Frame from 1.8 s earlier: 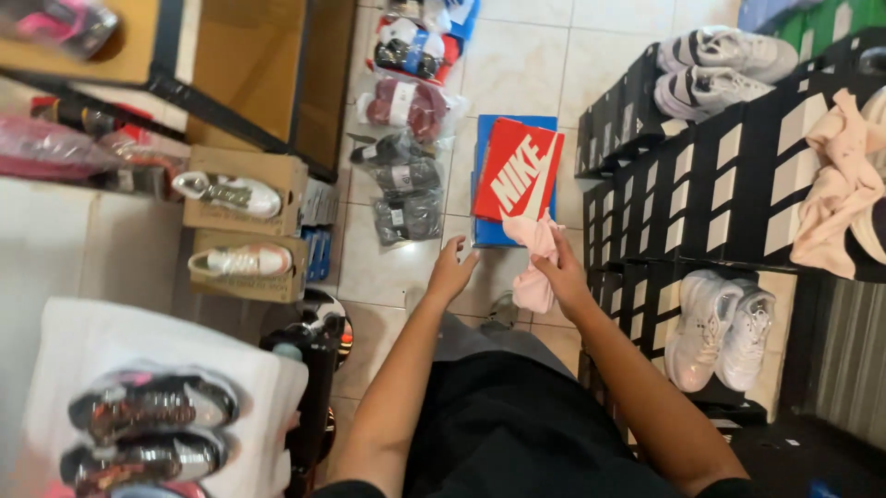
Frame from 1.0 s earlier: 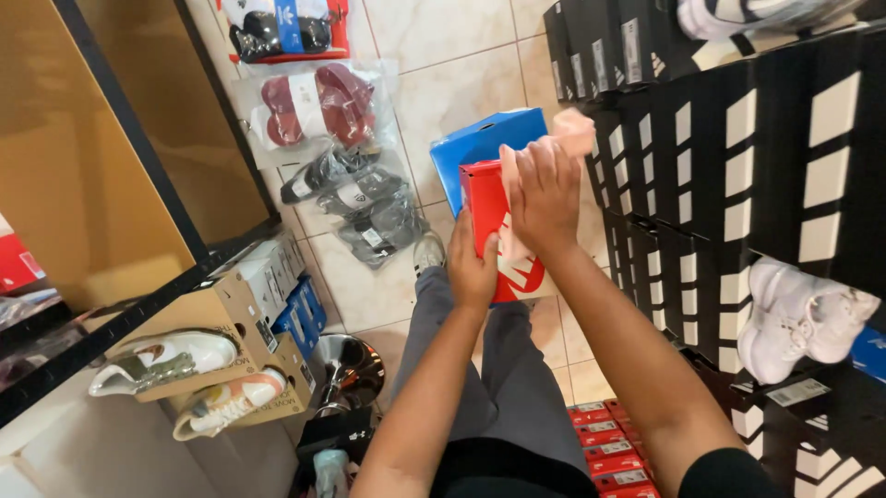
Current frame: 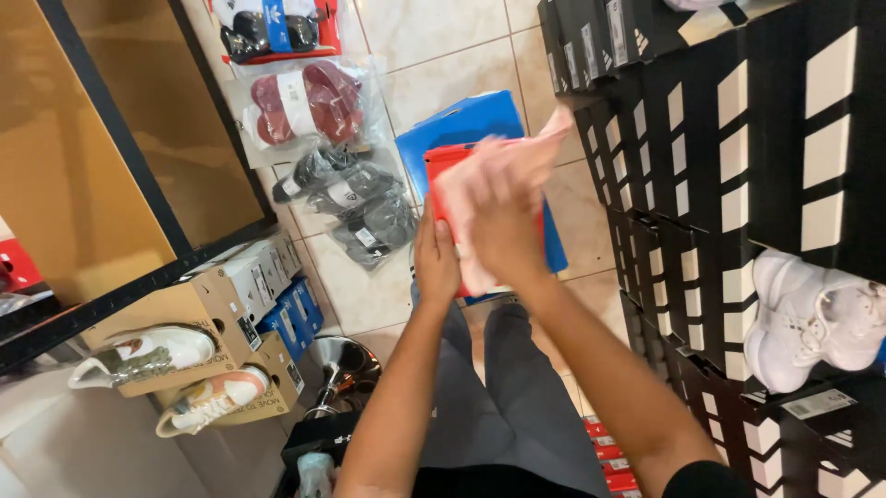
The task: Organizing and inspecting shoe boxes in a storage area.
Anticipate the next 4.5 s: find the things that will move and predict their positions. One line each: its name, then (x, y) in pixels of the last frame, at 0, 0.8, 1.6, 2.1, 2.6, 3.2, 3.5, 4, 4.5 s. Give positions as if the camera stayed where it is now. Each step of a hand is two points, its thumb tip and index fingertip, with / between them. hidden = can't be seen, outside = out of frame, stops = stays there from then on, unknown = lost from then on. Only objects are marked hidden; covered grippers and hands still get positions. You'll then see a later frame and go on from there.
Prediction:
pink cloth: (496, 187) (521, 275) (532, 226) (462, 190) (440, 218) (465, 215) (516, 260) (425, 227) (434, 191)
red Nike shoe box: (482, 214) (492, 230) (505, 200) (505, 222) (490, 210) (531, 190) (529, 191) (476, 232) (476, 238)
left hand: (441, 222)/(432, 194) (440, 223)/(425, 198) (515, 254)/(510, 238) (465, 215)/(432, 184) (438, 242)/(437, 227) (479, 254)/(450, 218) (455, 281)/(484, 250) (406, 264)/(368, 225) (414, 277)/(380, 234)
right hand: (475, 221)/(468, 182) (517, 271)/(538, 238) (582, 222)/(574, 205) (493, 248)/(522, 198) (492, 238)/(521, 190) (523, 272)/(545, 206) (510, 285)/(526, 254) (430, 239)/(441, 213) (434, 225)/(449, 192)

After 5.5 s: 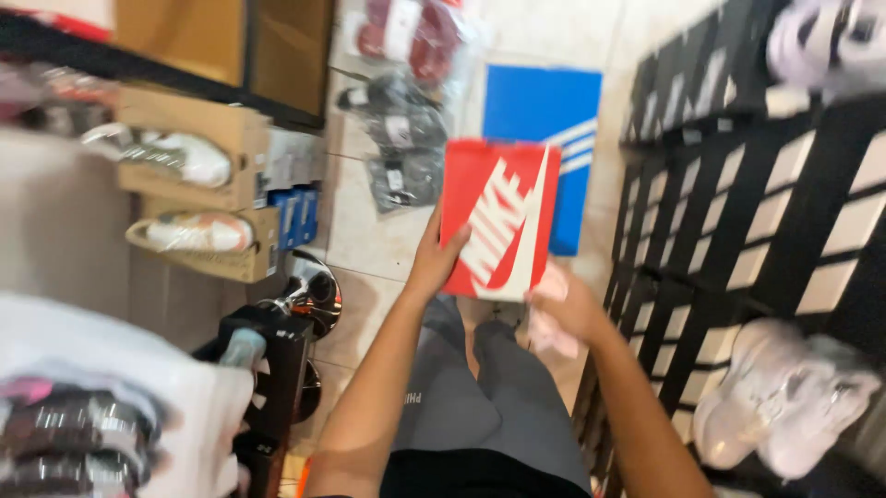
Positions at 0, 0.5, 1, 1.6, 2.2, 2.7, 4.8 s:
pink cloth: (551, 315) outside outside outside outside (117, 487) (497, 233)
red Nike shoe box: (498, 219) (229, 495) outside outside outside outside hidden
left hand: (465, 232)/(450, 197) (226, 480)/(229, 438) outside outside outside outside (439, 241)/(439, 230)
right hand: (534, 301)/(540, 257) outside/(364, 444) outside/(82, 490) outside/(49, 473) outside/(98, 454) (92, 473)/(102, 444) (512, 213)/(515, 215)

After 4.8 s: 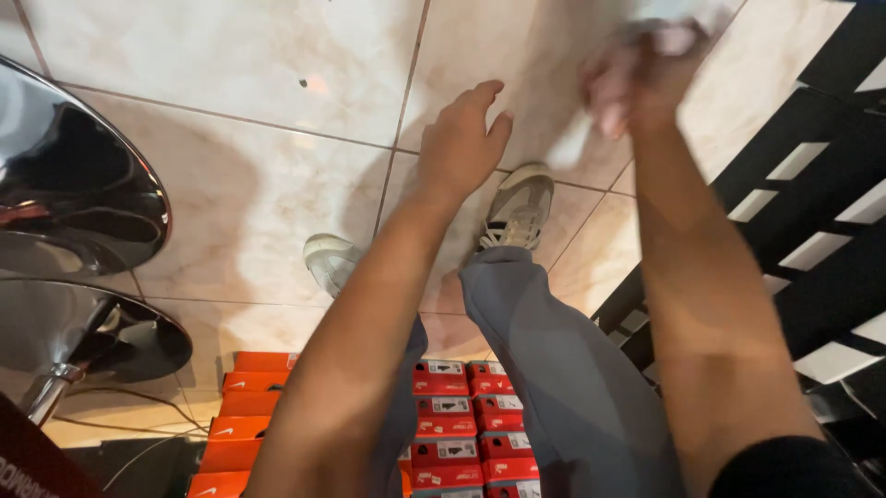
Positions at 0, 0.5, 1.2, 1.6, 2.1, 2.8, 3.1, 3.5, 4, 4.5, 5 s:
pink cloth: (620, 83) (658, 107) hidden hidden hidden hidden hidden outside outside outside hidden
blue Adidas shoe box: hidden hidden outside (672, 240) (512, 311) (497, 359) (538, 404) outside outside outside hidden
stack of blue Adidas shoe boxes: hidden (763, 11) (602, 94) hidden hidden hidden hidden hidden hidden (576, 331) (576, 331)
left hand: (504, 115)/(498, 81) (611, 59)/outside (542, 154)/(518, 92) (543, 184)/(509, 125) (528, 308)/(504, 259) (529, 362)/(505, 328) (492, 432)/(471, 385) outside outside unknown
right hand: (677, 19)/(695, 24) (707, 69)/(698, 47) (652, 142)/(661, 118) (690, 241)/(696, 217) (685, 418)/(689, 400) (617, 450)/(619, 436) (612, 492)/(611, 478) outside outside outside unknown

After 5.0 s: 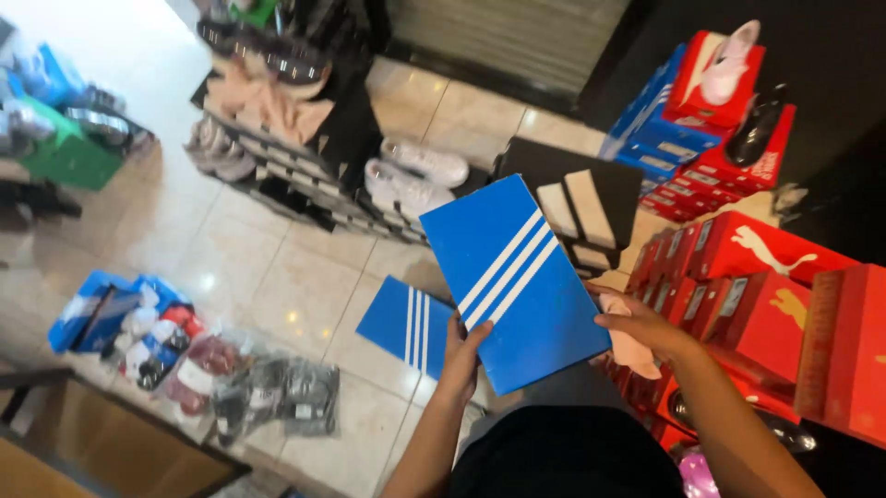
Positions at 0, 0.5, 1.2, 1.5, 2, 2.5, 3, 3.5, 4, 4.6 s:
pink cloth: (630, 339) (657, 234) (560, 162) (562, 168) (524, 127) (642, 187) (552, 178) (572, 191) (642, 228) (643, 218)
blue Adidas shoe box: (515, 284) (562, 205) (579, 206) (572, 200) (573, 205) (572, 204) (572, 207) (570, 205) (573, 205) (595, 176)
left hand: (497, 311)/(460, 302) (585, 225)/(528, 241) (507, 185)/(492, 188) (502, 180)/(494, 177) (499, 182)/(491, 178) (503, 174)/(496, 171) (502, 179)/(499, 174) (504, 178)/(497, 169) (509, 175)/(504, 170) (554, 176)/(553, 154)
right hand: (591, 322)/(585, 291) (642, 211)/(653, 189) (538, 207)/(539, 173) (544, 212)/(539, 181) (501, 156)/(500, 129) (623, 164)/(622, 179) (548, 203)/(533, 185) (551, 220)/(547, 197) (640, 201)/(649, 214) (644, 205)/(633, 206)

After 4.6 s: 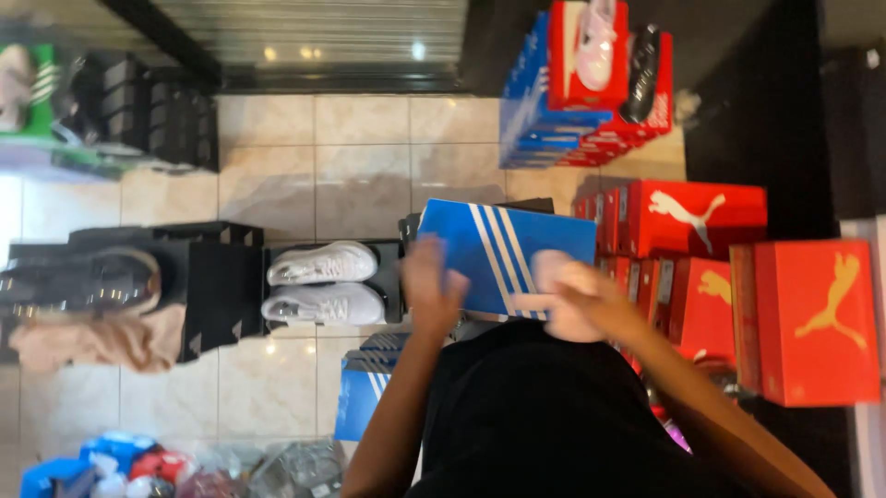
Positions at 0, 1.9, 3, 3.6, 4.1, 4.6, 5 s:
pink cloth: (568, 295) (497, 325) (479, 167) (454, 128) (494, 132) (584, 172) (500, 146)
blue Adidas shoe box: (504, 260) (478, 262) (494, 227) (494, 214) (488, 215) stops
left hand: (461, 274)/(451, 251) (486, 321)/(497, 307) (506, 171)/(466, 158) (482, 141)/(472, 111) (518, 141)/(513, 131) (609, 193)/(615, 169) (528, 151)/(525, 135)
right hand: (564, 286)/(554, 275) (520, 280)/(511, 220) (597, 206)/(582, 194) (569, 226)/(573, 192) (566, 236)/(562, 212) stops

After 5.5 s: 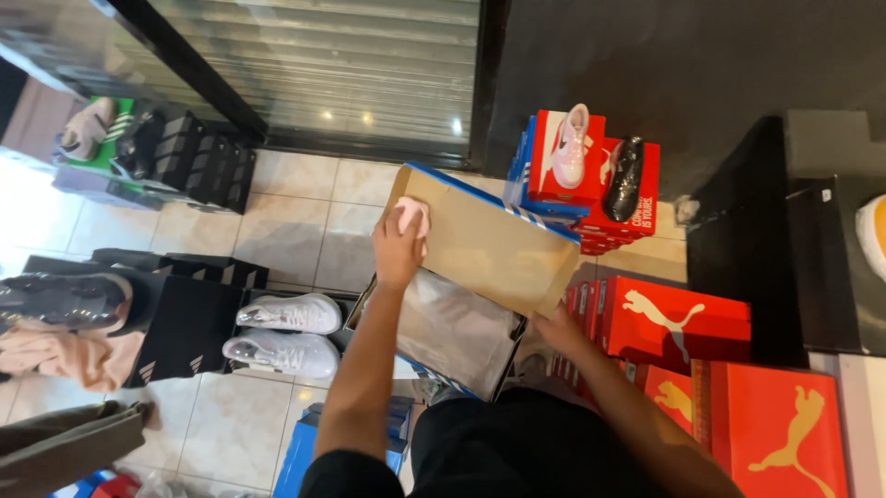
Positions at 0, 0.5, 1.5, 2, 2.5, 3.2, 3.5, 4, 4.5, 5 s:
pink cloth: (413, 221) (345, 410) (455, 422) (388, 417) (400, 391) (387, 435) (379, 420) (422, 308) (420, 219) (444, 235)
blue Adidas shoe box: (464, 290) (429, 331) (454, 329) (472, 327) (456, 283) (451, 304) (404, 267) (401, 170) (443, 134) (469, 171)
left hand: (425, 234)/(422, 213) (302, 377)/(326, 383) (431, 372)/(406, 373) (383, 363)/(378, 351) (396, 351)/(349, 322) (392, 378)/(376, 354) (358, 370)/(380, 358) (401, 267)/(400, 249) (409, 183)/(410, 188) (438, 202)/(428, 208)
right hand: (531, 317)/(531, 295) (521, 313)/(508, 296) (519, 319)/(526, 312) (545, 311)/(549, 311) (562, 288)/(562, 282) (508, 242)/(507, 224) (535, 187)/(498, 162) (412, 253)/(442, 211) (455, 184)/(474, 174) (467, 201)/(482, 198)

